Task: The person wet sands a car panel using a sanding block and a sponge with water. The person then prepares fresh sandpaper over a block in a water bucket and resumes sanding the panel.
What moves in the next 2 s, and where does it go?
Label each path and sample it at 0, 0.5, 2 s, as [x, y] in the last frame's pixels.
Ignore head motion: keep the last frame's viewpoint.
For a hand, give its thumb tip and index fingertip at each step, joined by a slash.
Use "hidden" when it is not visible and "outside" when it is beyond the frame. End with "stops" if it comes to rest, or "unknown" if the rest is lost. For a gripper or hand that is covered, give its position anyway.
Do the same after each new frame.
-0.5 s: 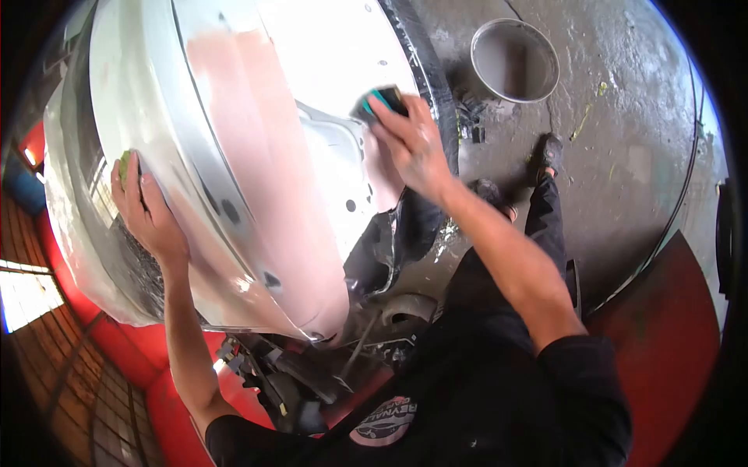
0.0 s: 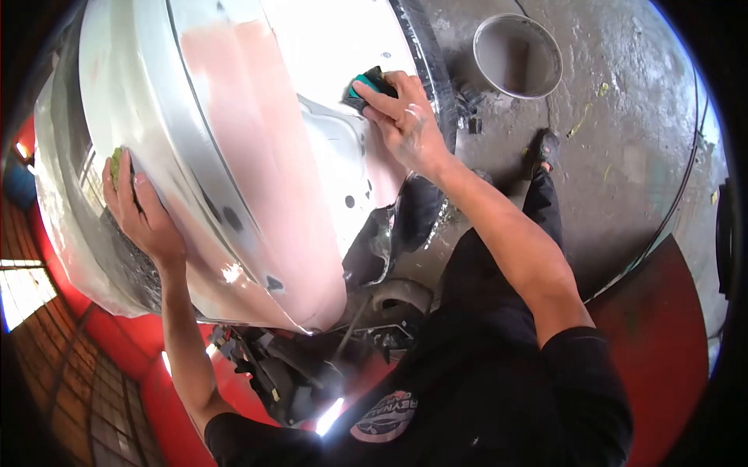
teal sanding block wrapped in black sandpaper: [369, 89] [386, 107] [370, 87]
right hand: [374, 113]/[359, 84] [380, 133]/[372, 103] [377, 113]/[359, 86]

